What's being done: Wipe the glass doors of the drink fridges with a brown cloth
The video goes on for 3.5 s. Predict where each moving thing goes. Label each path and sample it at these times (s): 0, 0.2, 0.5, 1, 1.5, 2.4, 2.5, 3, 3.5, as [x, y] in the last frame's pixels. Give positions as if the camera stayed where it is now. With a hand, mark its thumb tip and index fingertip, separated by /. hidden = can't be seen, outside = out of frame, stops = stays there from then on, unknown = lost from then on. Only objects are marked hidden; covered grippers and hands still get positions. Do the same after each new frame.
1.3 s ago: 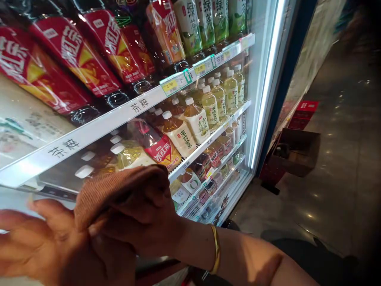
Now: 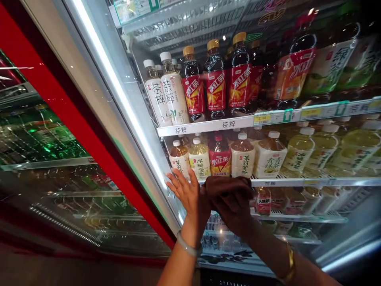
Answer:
brown cloth: [228, 189] [222, 182] [240, 194] [236, 185] [231, 188] [243, 197] [246, 194] [257, 190] [276, 188]
left hand: [197, 182]/[189, 169] [199, 189]/[193, 172] [207, 189]/[206, 171] [260, 228]/[253, 200] [252, 204]/[250, 191] [260, 200]/[262, 197] [262, 199]/[265, 196] [269, 194]/[276, 193] [283, 193]/[287, 186]
right hand: [218, 194]/[211, 195] [211, 193]/[206, 196] [225, 197]/[220, 200] unknown

